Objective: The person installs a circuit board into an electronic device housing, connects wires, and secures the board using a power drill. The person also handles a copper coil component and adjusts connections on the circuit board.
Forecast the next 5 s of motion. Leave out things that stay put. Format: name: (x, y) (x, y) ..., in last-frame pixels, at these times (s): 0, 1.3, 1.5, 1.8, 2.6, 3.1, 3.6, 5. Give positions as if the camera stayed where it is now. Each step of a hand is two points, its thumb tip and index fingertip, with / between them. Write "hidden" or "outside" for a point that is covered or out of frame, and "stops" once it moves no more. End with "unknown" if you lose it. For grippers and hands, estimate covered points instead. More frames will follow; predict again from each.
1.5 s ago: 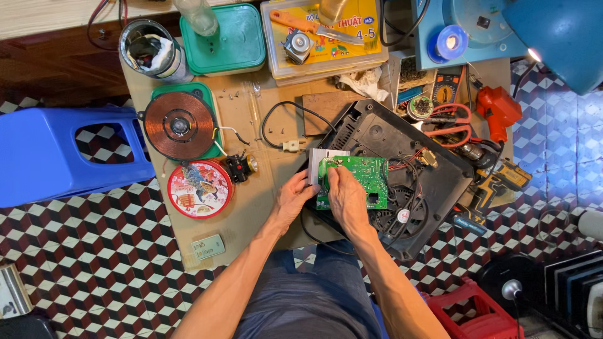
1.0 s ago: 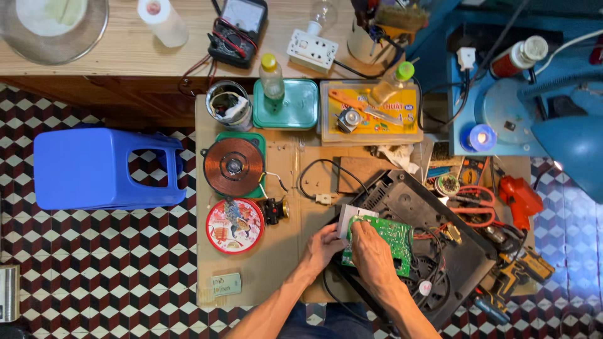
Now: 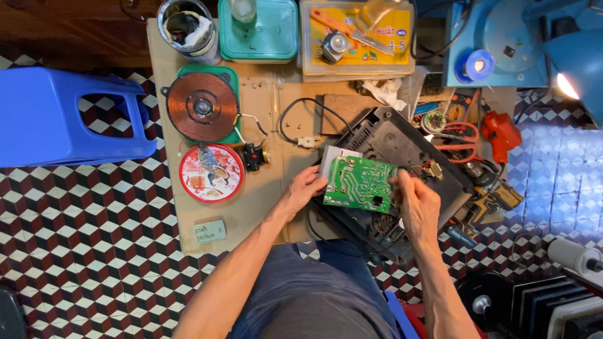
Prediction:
circuit board with heatsink: (357, 182) (416, 160) (404, 152) (421, 137) (425, 172) (365, 182) (360, 191) (375, 183)
left hand: (323, 181)/(326, 168) (406, 145)/(383, 125) (387, 135)/(363, 125) (439, 157)/(409, 134) (398, 176)/(377, 147) (336, 203)/(329, 191) (335, 208)/(332, 199) (365, 209)/(343, 191)
right hand: (404, 176)/(391, 184) (478, 169)/(475, 151) (435, 175)/(442, 146) (415, 170)/(425, 150) (451, 169)/(432, 154) (465, 190)/(455, 183) (402, 207)/(390, 201) (425, 191)/(419, 179)

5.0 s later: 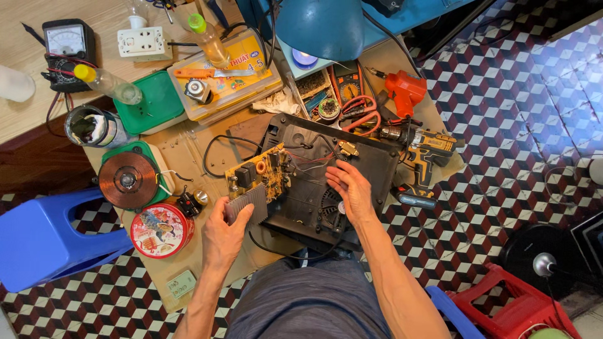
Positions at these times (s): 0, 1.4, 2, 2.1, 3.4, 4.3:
circuit board with heatsink: (258, 181) (268, 185) (271, 183) (270, 183) (265, 185) (265, 177)
left hand: (250, 206)/(234, 198) (254, 204)/(250, 197) (254, 202)/(253, 196) (253, 201)/(252, 196) (255, 205)/(252, 199) (252, 195)/(251, 192)
right hand: (342, 171)/(337, 163) (342, 139)/(339, 139) (350, 172)/(353, 164) (352, 171)/(354, 167) (317, 142)/(322, 141) (349, 160)/(348, 156)

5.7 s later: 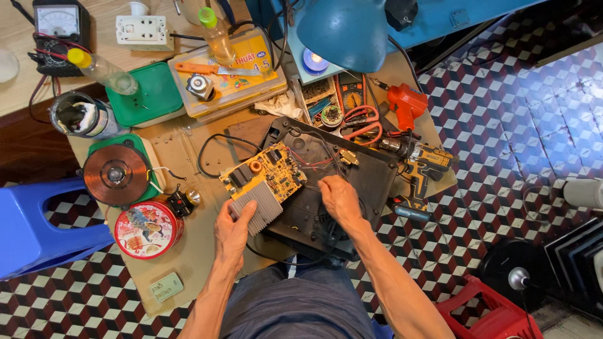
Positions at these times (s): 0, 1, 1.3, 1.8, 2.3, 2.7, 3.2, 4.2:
circuit board with heatsink: (263, 183) (278, 186) (282, 188) (297, 180) (301, 163) (293, 162) (290, 155) (298, 177)
left hand: (252, 204)/(246, 198) (271, 215)/(272, 207) (277, 217)/(278, 209) (293, 210)/(294, 205) (294, 197)/(293, 197) (290, 197)/(285, 196) (277, 190)/(275, 188) (293, 214)/(289, 215)
right hand: (318, 184)/(318, 182) (318, 181)/(314, 176) (318, 187)/(315, 184) (321, 180)/(325, 177) (323, 169)/(327, 162) (316, 167)/(320, 163) (314, 163)/(313, 159) (321, 180)/(322, 176)

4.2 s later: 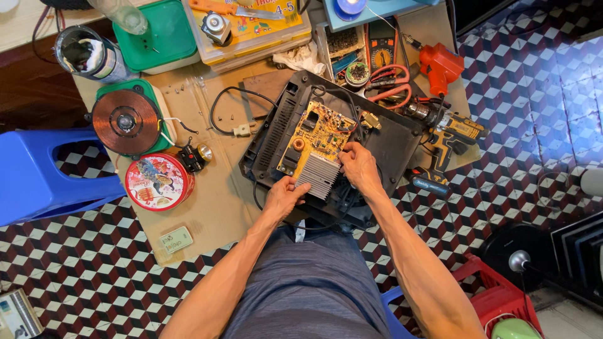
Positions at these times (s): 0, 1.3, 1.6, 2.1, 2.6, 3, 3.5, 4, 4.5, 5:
circuit board with heatsink: (318, 148) (335, 157) (334, 154) (333, 150) (331, 155) (335, 149) stops
black plastic cooker housing with fan: (330, 151) (330, 151) (330, 151) (330, 151) (330, 151) (330, 151) (346, 154) (350, 158) (342, 155) (335, 146)
black power cord: (313, 228) (313, 228) (313, 228) (313, 228) (313, 228) (313, 228) (368, 236) (296, 145) (173, 82) (186, 66)
left hand: (308, 186)/(303, 186) (327, 195)/(321, 195) (322, 190)/(317, 189) (320, 185)/(315, 180) (314, 188)/(309, 181) (300, 216)/(295, 212) (352, 235)/(355, 226) (283, 164)/(276, 153) (173, 98)/(164, 96) (271, 152)/(269, 146)
right hand: (342, 153)/(343, 149) (364, 157)/(359, 155) (360, 157)/(356, 152) (360, 157)/(353, 155) (359, 173)/(365, 159) (384, 156)/(384, 163) (389, 148)/(381, 154) (392, 141)/(380, 153) (392, 148)/(381, 156) (396, 156)/(386, 159)

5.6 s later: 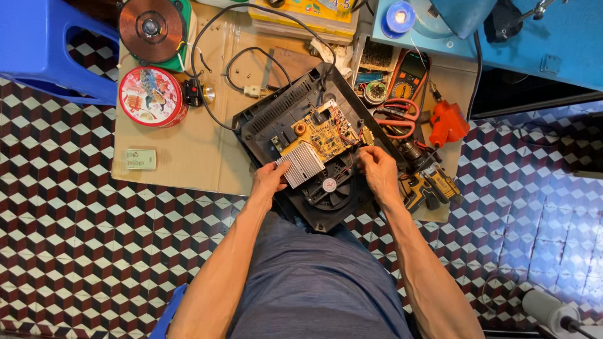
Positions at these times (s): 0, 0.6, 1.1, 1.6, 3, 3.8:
circuit board with heatsink: (315, 140) (316, 137) (310, 127) (311, 131) (312, 128) (315, 119)
left hand: (286, 165)/(287, 167) (292, 167)/(290, 158) (286, 157)/(282, 146) (288, 161)/(284, 151) (290, 158)/(285, 150) (299, 134)/(294, 129)
right hand: (364, 153)/(359, 153) (368, 146)/(364, 140) (381, 156)/(375, 148) (362, 160)/(357, 157) stops

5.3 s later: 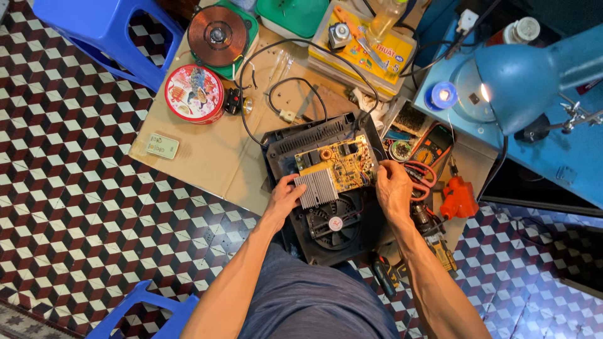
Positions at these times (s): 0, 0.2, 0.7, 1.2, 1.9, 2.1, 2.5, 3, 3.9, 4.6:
circuit board with heatsink: (334, 169) (332, 170) (328, 167) (323, 159) (321, 164) (320, 163) (317, 163) (321, 162) (320, 166) (324, 165)
left hand: (303, 186)/(298, 175) (303, 186)/(300, 177) (299, 184)/(297, 175) (295, 180)/(289, 170) (292, 182)/(284, 171) (292, 181)/(284, 170) (290, 183)/(277, 172) (275, 181)/(268, 166) (300, 207)/(288, 171) (301, 204)/(291, 168)
right hand: (380, 167)/(384, 163) (375, 162)/(383, 152) (366, 156)/(368, 148) (360, 150)/(362, 140) (359, 159)/(361, 148) (359, 154)/(360, 144) (356, 158)/(358, 145) (358, 161)/(357, 150) (364, 165)/(361, 158) (366, 164)/(362, 163)

